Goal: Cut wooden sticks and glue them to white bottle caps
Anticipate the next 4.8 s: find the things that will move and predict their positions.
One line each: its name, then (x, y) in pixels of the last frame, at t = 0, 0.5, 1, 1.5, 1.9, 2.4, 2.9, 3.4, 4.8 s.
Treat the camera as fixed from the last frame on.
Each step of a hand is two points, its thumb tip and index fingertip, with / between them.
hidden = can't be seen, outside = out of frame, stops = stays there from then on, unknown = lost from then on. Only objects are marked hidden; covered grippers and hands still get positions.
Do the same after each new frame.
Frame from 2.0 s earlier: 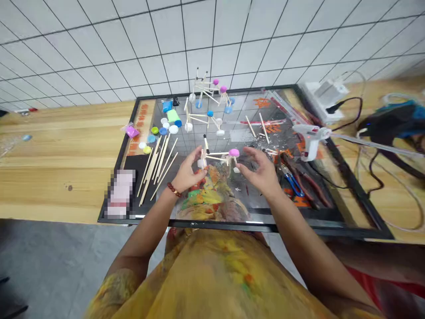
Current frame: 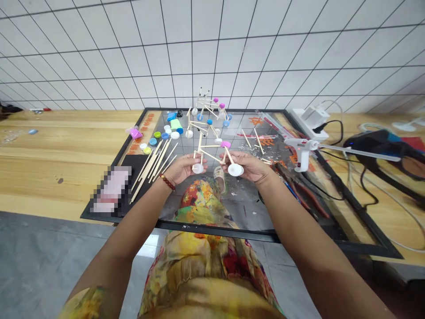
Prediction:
stick tricycle model with pink seat and white cap wheels: (214, 154) (216, 160) (219, 165) (220, 166) (218, 156) (205, 143) (207, 145) (204, 142) (201, 153)
left hand: (200, 161)/(202, 157) (202, 166)/(203, 157) (204, 166)/(209, 163) (204, 168)/(210, 165) (203, 166)/(203, 153) (197, 160)/(188, 141) stops
right hand: (229, 158)/(223, 158) (235, 144)/(238, 144) (230, 167)/(227, 163) (227, 169)/(222, 167) (237, 147)/(241, 151) (237, 143)/(237, 143) (241, 140)/(243, 142) (217, 159)/(221, 151) (226, 149)/(225, 148)

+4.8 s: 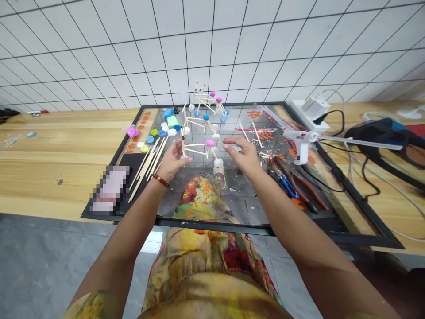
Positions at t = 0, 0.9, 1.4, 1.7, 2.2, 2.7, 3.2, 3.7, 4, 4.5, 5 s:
stick tricycle model with pink seat and white cap wheels: (199, 150) (201, 151) (197, 152) (197, 151) (197, 152) (196, 151) (241, 107) (246, 88) (244, 92) (245, 95) (246, 101)
left hand: (193, 162)/(184, 140) (193, 163)/(187, 142) (178, 152)/(175, 139) (179, 156)/(179, 144) (179, 156)/(179, 145) (180, 155)/(179, 145) (181, 157)/(181, 147) (183, 159)/(183, 152) stops
right hand: (223, 145)/(222, 144) (229, 146)/(230, 148) (213, 154)/(217, 143) (206, 160)/(207, 144) (206, 156)/(209, 153) (205, 156)/(210, 153) (251, 109)/(255, 108) (251, 93)/(257, 93) (248, 97)/(253, 98) (247, 104)/(255, 99) (289, 69)/(288, 74)

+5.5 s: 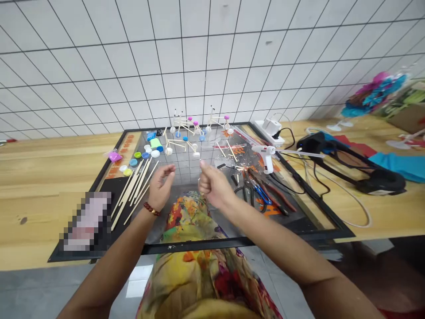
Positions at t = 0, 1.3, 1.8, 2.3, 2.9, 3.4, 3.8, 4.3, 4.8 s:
left hand: (174, 173)/(173, 166) (195, 193)/(177, 164) (196, 193)/(182, 164) (195, 194)/(180, 163) (194, 195)/(181, 164) (192, 191)/(183, 165) (186, 183)/(176, 163) (179, 179)/(171, 162) (176, 179)/(178, 163)
right hand: (198, 160)/(208, 175) (187, 167)/(188, 184) (182, 174)/(186, 179) (177, 176)/(182, 182) (179, 177)/(180, 182) (186, 178)/(188, 188) (189, 177)/(182, 182) (184, 179)/(176, 182) (181, 181)/(174, 186)

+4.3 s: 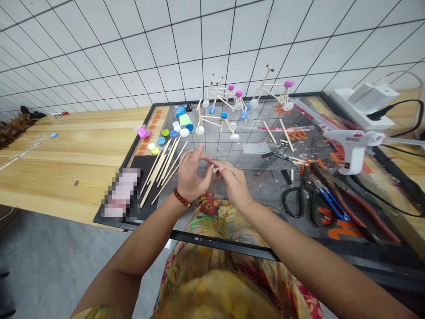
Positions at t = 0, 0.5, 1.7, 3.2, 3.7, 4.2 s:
red-handled pliers: (353, 201) (353, 201) (353, 201) (353, 201) (301, 194) (246, 187)
long wooden stick: (167, 183) (167, 183) (167, 183) (177, 166) (180, 178) (193, 176)
left hand: (212, 164)/(205, 143) (208, 164)/(215, 146) (207, 163)/(212, 146) (190, 160)/(194, 151) (197, 163)/(200, 157) (206, 164)/(208, 162)
right hand: (218, 166)/(207, 167) (214, 167)/(204, 172) (211, 165)/(205, 172) (333, 194)/(334, 194) unknown

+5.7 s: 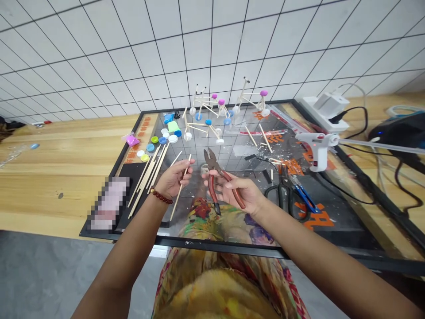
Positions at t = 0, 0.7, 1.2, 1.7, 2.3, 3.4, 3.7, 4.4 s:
red-handled pliers: (219, 177) (221, 178) (220, 183) (215, 190) (216, 188) (218, 187) (219, 190) (223, 197)
long wooden stick: (181, 187) (185, 183) (186, 179) (186, 177) (189, 177) (190, 181) (194, 183) (194, 182)
left hand: (190, 162)/(194, 162) (192, 162)/(197, 164) (197, 165)/(199, 170) (197, 169)/(196, 176) (203, 172)/(199, 178) (207, 173)/(208, 177) (209, 175)/(210, 178) (207, 170)/(208, 176)
right hand: (225, 188)/(213, 172) (223, 184)/(210, 174) (221, 197)/(209, 187) (216, 205)/(208, 198) (220, 205)/(220, 201) (214, 197)/(224, 205) unknown

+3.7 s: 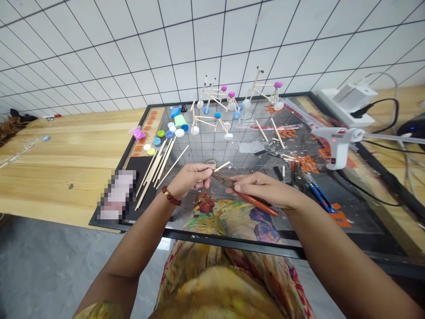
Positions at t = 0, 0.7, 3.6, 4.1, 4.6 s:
red-handled pliers: (229, 185) (234, 193) (228, 176) stops
long wooden stick: (203, 177) (203, 176) (200, 171) (197, 170) (196, 172)
left hand: (218, 170)/(218, 173) (216, 164)/(216, 171) (213, 164)/(204, 173) (209, 164)/(208, 168) (209, 162)/(207, 170)

